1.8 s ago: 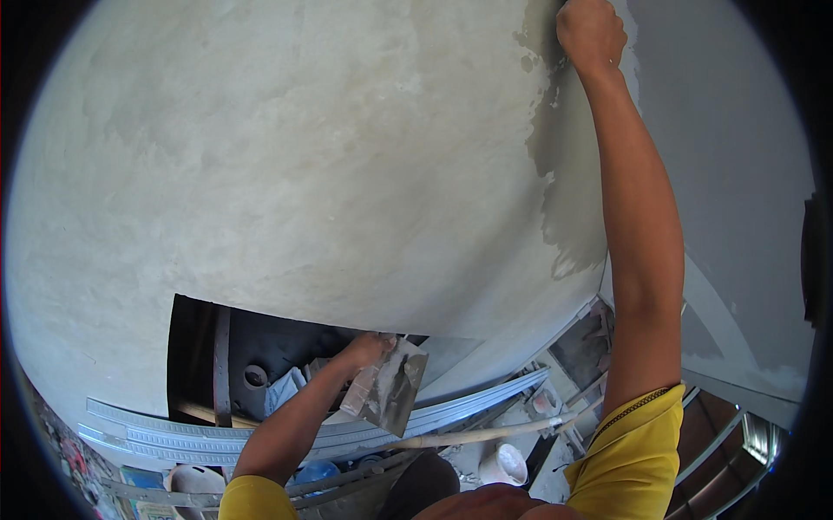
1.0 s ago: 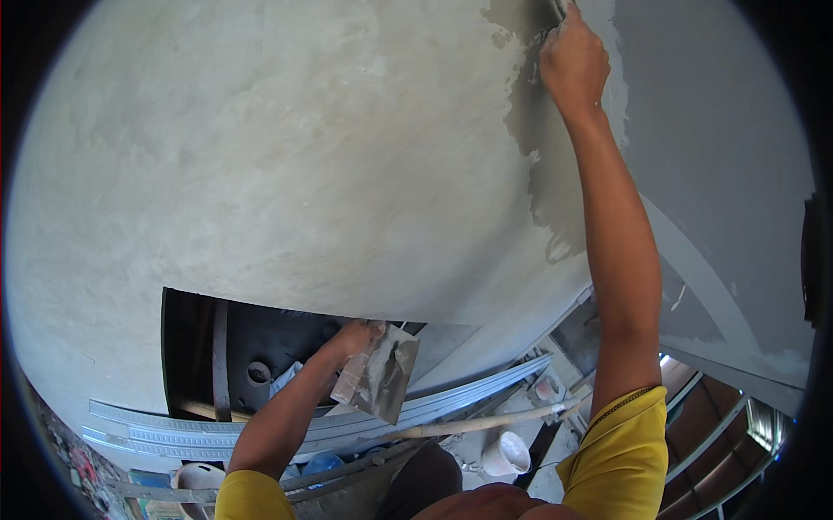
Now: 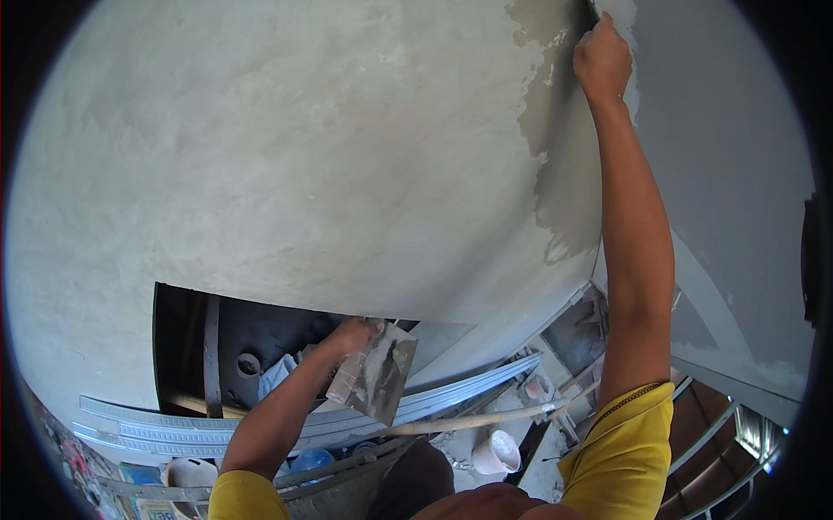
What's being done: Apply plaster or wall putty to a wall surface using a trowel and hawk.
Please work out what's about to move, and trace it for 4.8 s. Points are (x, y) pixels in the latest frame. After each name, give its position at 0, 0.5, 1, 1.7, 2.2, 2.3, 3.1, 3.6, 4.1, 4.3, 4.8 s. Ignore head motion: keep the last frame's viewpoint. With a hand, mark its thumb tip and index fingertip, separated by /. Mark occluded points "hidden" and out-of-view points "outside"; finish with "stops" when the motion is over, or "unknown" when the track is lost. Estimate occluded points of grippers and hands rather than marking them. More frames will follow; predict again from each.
small metal putty blade: (595, 12) (505, 77) (577, 25) (597, 31) (574, 43) (583, 25) (581, 13) (490, 63) (491, 35) (491, 23) (601, 34)
right hand: (591, 34)/(601, 14) (518, 112)/(524, 73) (582, 36)/(583, 10) (591, 57)/(594, 35) (566, 73)/(573, 39) (585, 42)/(591, 16) (586, 26)/(593, 4) (505, 94)/(506, 58) outside (503, 52)/(504, 20) (599, 53)/(601, 28)

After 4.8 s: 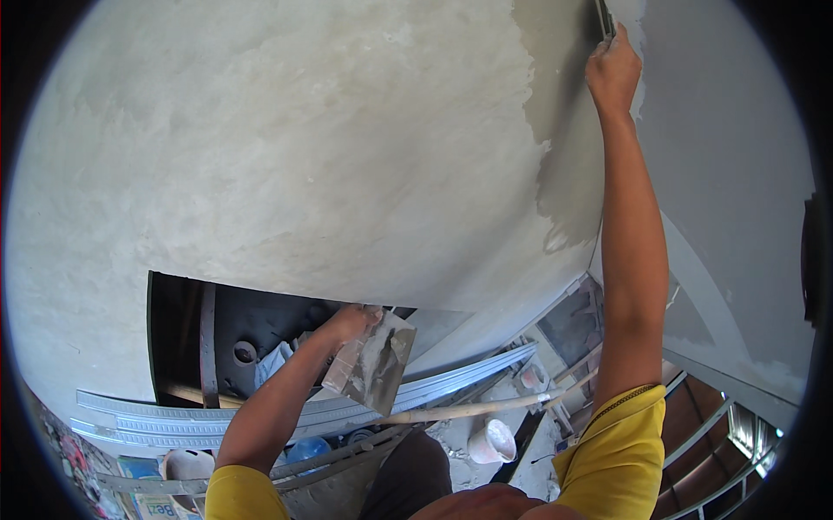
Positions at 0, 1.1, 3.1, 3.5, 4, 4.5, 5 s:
wide metal scraper with wooden grip (hawk): (371, 363) (358, 375) (312, 410) (267, 397) (195, 487) (231, 463) (293, 410)
small metal putty blade: (605, 22) (408, 365) (356, 379) (306, 374) (275, 332) (278, 352) (321, 407)
left hand: (381, 316)/(378, 307) (364, 338)/(371, 343) (288, 384)/(299, 387) (238, 357)/(247, 370) (140, 450)/(152, 442) (186, 438)/(198, 434) (260, 383)/(267, 386)
right hand: (604, 41)/(606, 16) (411, 384)/(408, 369) (371, 396)/(368, 382) (313, 376)/(309, 373) (286, 337)/(279, 341) (288, 349)/(288, 354) (328, 411)/(320, 406)

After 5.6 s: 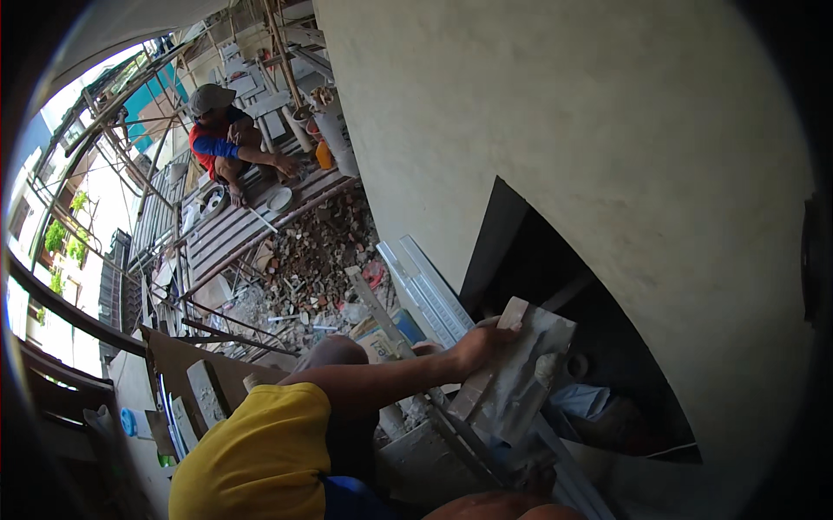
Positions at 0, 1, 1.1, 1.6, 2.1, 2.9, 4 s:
wide metal scraper with wooden grip (hawk): (517, 372) (565, 365) (566, 365) (522, 328) (403, 235) (469, 178) (529, 183)
small metal putty blade: hidden (739, 322) (742, 325) (743, 264) (701, 163) (540, 123) hidden
left hand: (519, 324)/(523, 331) (552, 364)/(553, 346) (554, 360)/(554, 342) (527, 294)/(521, 293) (378, 195)/(404, 193) (439, 101)/(474, 108) (505, 129)/(523, 122)
right hand: (528, 466)/(535, 466) (747, 356)/(760, 343) (747, 355)/(760, 338) (762, 295)/(763, 272) (731, 185)/(712, 131) (563, 147)/(531, 130) unknown

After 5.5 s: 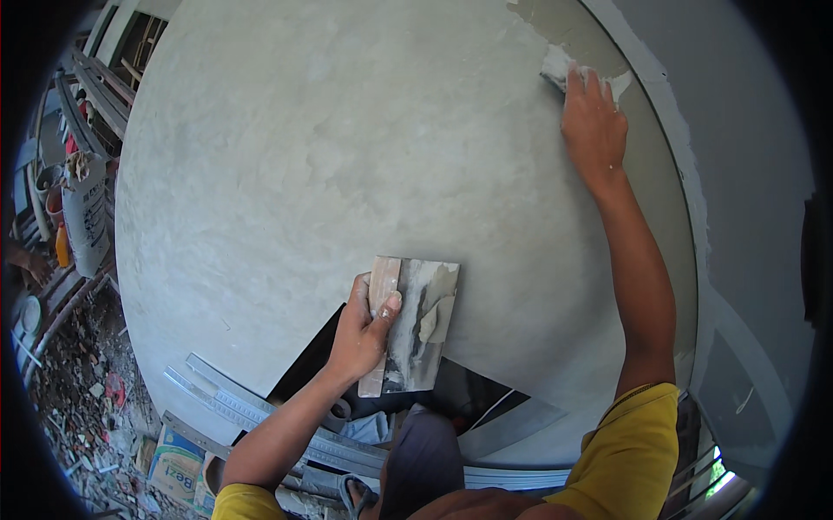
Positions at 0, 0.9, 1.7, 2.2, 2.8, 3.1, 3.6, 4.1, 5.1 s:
small metal putty blade: (573, 74) (600, 44) (578, 24) (571, 59) (577, 73) (578, 78) (525, 72) (610, 68) (596, 143)
right hand: (580, 91)/(581, 67) (604, 63)/(608, 55) (585, 44)/(586, 36) (569, 80)/(571, 60) (588, 97)/(590, 73) (586, 104)/(588, 74) (541, 92)/(540, 69) (614, 91)/(618, 70) (599, 170)/(602, 135)

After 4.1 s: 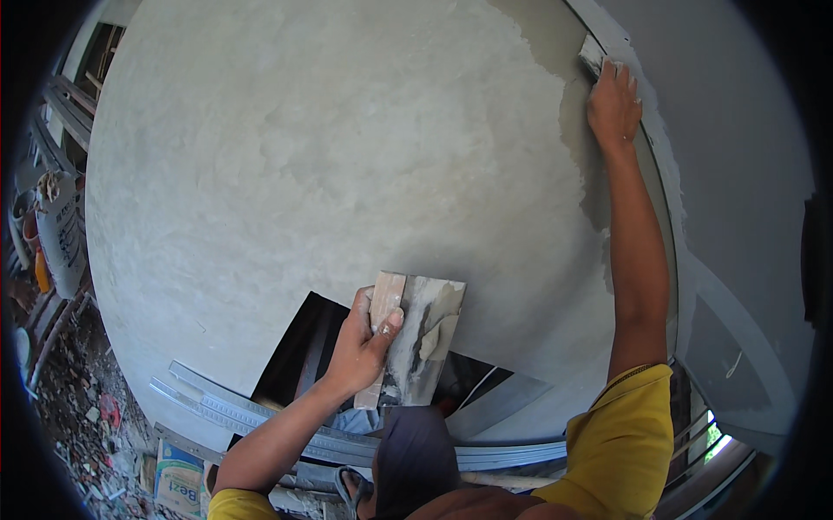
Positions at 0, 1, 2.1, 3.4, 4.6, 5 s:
wide metal scraper with wooden grip (hawk): (413, 339) (416, 341) (402, 329) (407, 311) stops
small metal putty blade: (601, 60) (585, 136) (456, 317) outside outside outside
right hand: (605, 84)/(610, 62) (587, 163)/(591, 129) (468, 335)/(447, 328) (492, 6)/(495, 3) outside outside

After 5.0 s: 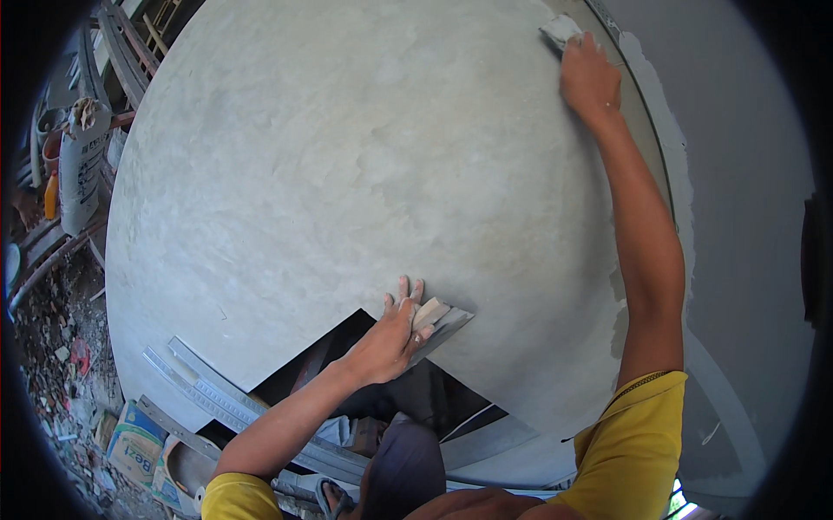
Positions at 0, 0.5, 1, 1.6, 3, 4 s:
wide metal scraper with wooden grip (hawk): (439, 326) (439, 330) (442, 336) (463, 349) (474, 362) (464, 356)
small metal putty blade: (568, 36) (607, 51) (529, 86) (593, 39) (617, 84) (548, 92)
left hand: (428, 330)/(414, 281) (432, 325)/(412, 288) (438, 329)/(420, 307) (462, 344)/(439, 311) (476, 355)/(449, 342) (465, 349)/(439, 337)
right hand: (574, 59)/(576, 49) (609, 71)/(611, 67) (555, 103)/(555, 85) (593, 59)/(596, 54) (617, 102)/(621, 97) (562, 112)/(565, 98)

